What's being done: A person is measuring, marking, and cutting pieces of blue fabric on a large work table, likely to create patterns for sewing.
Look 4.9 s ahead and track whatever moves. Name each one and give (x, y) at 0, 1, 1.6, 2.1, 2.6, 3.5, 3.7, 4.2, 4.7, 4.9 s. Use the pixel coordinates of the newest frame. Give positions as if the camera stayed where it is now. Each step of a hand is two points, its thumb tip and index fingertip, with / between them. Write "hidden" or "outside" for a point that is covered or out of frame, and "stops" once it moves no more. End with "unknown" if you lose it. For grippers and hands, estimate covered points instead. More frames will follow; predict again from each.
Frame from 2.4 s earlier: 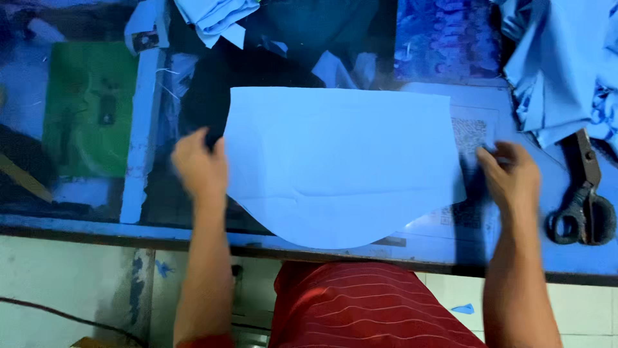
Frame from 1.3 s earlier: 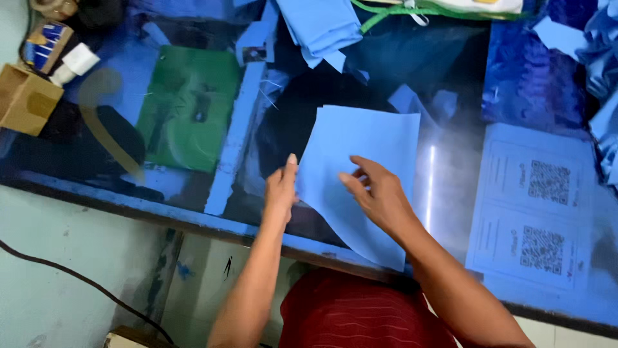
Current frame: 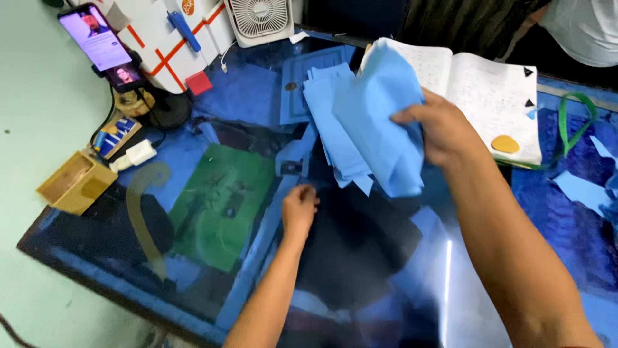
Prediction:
blue fabric sleeve piece: (381, 121) (291, 115) (256, 153) stops
stack of folded blue fabric: (338, 126) (311, 125) (371, 206) stops
large blue fabric remnant: (606, 193) (606, 193) (606, 193) outside outside (598, 273) (494, 240) (435, 277) (428, 286) (430, 286)
green measuring tape: (565, 135) (521, 160) (479, 173) stops
left hand: (313, 191)/(315, 190) (289, 140)/(268, 121) (427, 265)/(427, 256) outside (471, 322)/(479, 321) outside (430, 205)/(424, 214) (219, 239)/(216, 239) outside outside
right hand: (393, 122)/(389, 92) (455, 169)/(467, 144) (592, 328)/(594, 319) outside outside outside outside outside outside outside

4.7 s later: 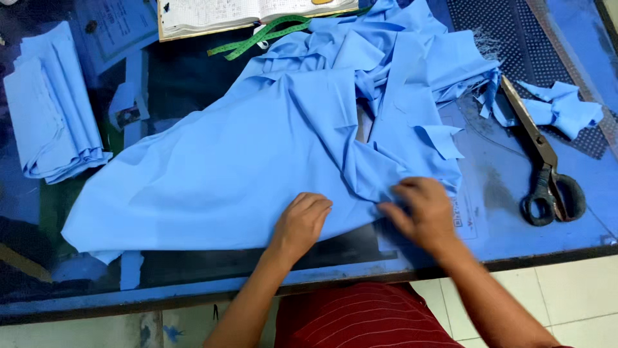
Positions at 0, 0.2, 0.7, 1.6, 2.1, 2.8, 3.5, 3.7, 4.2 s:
large blue fabric remnant: (275, 159) (277, 158) (287, 153) (335, 155) (291, 158) (296, 175) (289, 192) (284, 190) (282, 172)
left hand: (328, 208)/(331, 203) (343, 184)/(363, 168) (389, 224)/(395, 212) (186, 168)/(183, 171) (65, 260)/(63, 237) (310, 252)/(308, 223) (156, 267)/(163, 243) (153, 263)/(158, 240) (200, 187)/(196, 184)
right hand: (388, 196)/(394, 188) (384, 188)/(382, 183) (457, 219)/(466, 189) outside (496, 158)/(493, 147) (546, 197)/(540, 178) (552, 236)/(535, 222) (529, 215)/(519, 205) (422, 100)/(430, 94)

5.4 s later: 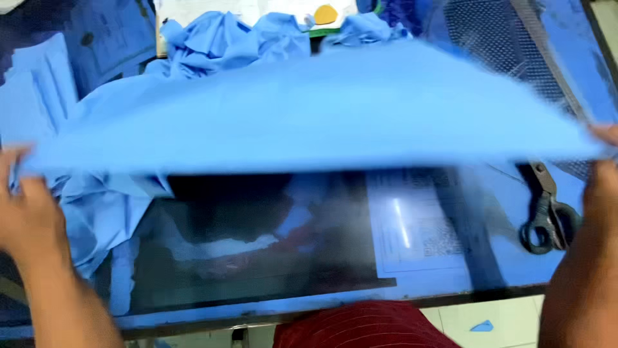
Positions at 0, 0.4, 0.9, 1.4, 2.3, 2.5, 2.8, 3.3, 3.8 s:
large blue fabric remnant: (290, 121) (281, 198) (274, 223) (267, 228) stops
large black tailor's scissors: (544, 189) (544, 189) (544, 189) (561, 194) (377, 141) (456, 154) (598, 198) (534, 155) (502, 131)
blue fabric scrap strip: (367, 31) (367, 31) (367, 31) (367, 31) (367, 31) (367, 31) (367, 31) (367, 31) (398, 51)
left hand: (25, 170)/(24, 145) (110, 295)/(116, 268) (121, 295)/(119, 277) (432, 202)/(428, 183) (366, 202)/(336, 180) (368, 203)/(339, 178) (416, 200)/(394, 171) (446, 207)/(423, 170) (445, 206)/(421, 171)

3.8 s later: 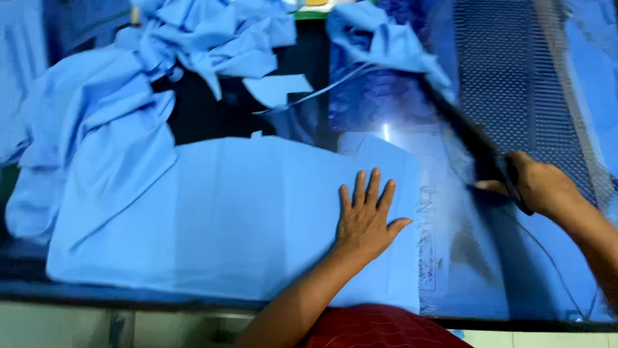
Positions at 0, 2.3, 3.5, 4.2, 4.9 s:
large blue fabric remnant: (237, 213) (341, 139) (310, 176) (291, 146) (264, 175)
large black tailor's scissors: (480, 150) (499, 144) stops
blue fabric scrap strip: (386, 43) (393, 59) stops
left hand: (408, 221)/(390, 180) (214, 52)/(219, 32) outside/(311, 290) (265, 266)/(261, 272) (196, 286)/(197, 287)

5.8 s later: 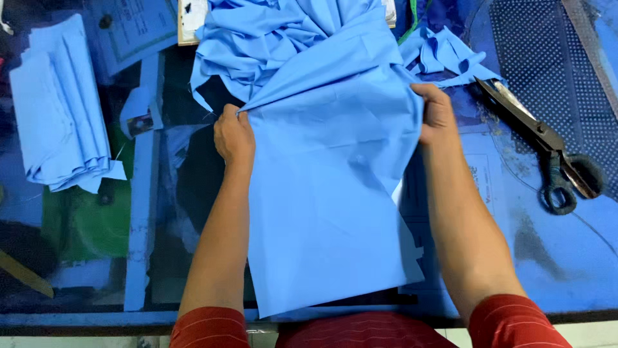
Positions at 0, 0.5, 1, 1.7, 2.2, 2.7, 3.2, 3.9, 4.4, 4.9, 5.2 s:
large blue fabric remnant: (323, 164) (325, 165) (330, 169) (336, 187) (335, 200) (335, 202) (335, 184) (348, 179) (355, 164) (355, 173) (348, 174)
left hand: (244, 114)/(240, 115) (246, 122)/(226, 110) (265, 229)/(259, 231) (276, 304)/(270, 307) (271, 305)/(260, 322) (272, 331)/outside (247, 145)/(230, 144) (289, 107)/(271, 114) (275, 104)/(272, 101) (343, 192)/(325, 155) (287, 172)/(278, 159)
right hand: (410, 89)/(409, 86) (431, 140)/(440, 122) (389, 204)/(398, 204) (417, 290)/(422, 285) (405, 292)/(436, 310) (410, 304)/(440, 320) (420, 119)/(450, 101) (465, 117)/(471, 124) (469, 121)/(474, 123) (370, 180)/(383, 145) (376, 175)/(391, 140)

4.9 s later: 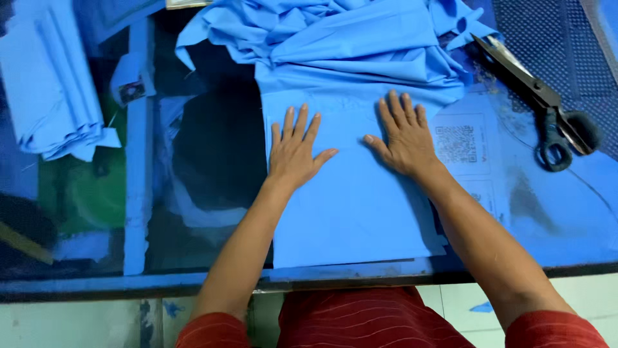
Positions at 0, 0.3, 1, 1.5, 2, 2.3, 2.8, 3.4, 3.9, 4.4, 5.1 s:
large blue fabric remnant: (348, 130) (341, 133) (341, 138) (343, 141) (341, 149) (349, 146) (342, 145) (343, 143) (345, 139) (338, 138) (338, 140)
left hand: (337, 150)/(317, 114) (280, 133)/(270, 119) (272, 136)/(262, 136) (285, 267)/(274, 257) (270, 242)/(260, 235) (341, 175)/(328, 146) (344, 168)/(324, 134) (343, 168)/(323, 134) (307, 168)/(298, 142) (261, 142)/(255, 138) (269, 144)/(265, 140)
right hand: (363, 138)/(376, 104) (370, 134)/(384, 99) (387, 121)/(396, 109) (415, 252)/(424, 252) (430, 210)/(439, 211) (381, 131)/(383, 110) (382, 144)/(381, 129) (399, 137)/(408, 132) (315, 184)/(312, 156) (367, 160)/(392, 129) (397, 125)/(412, 105)

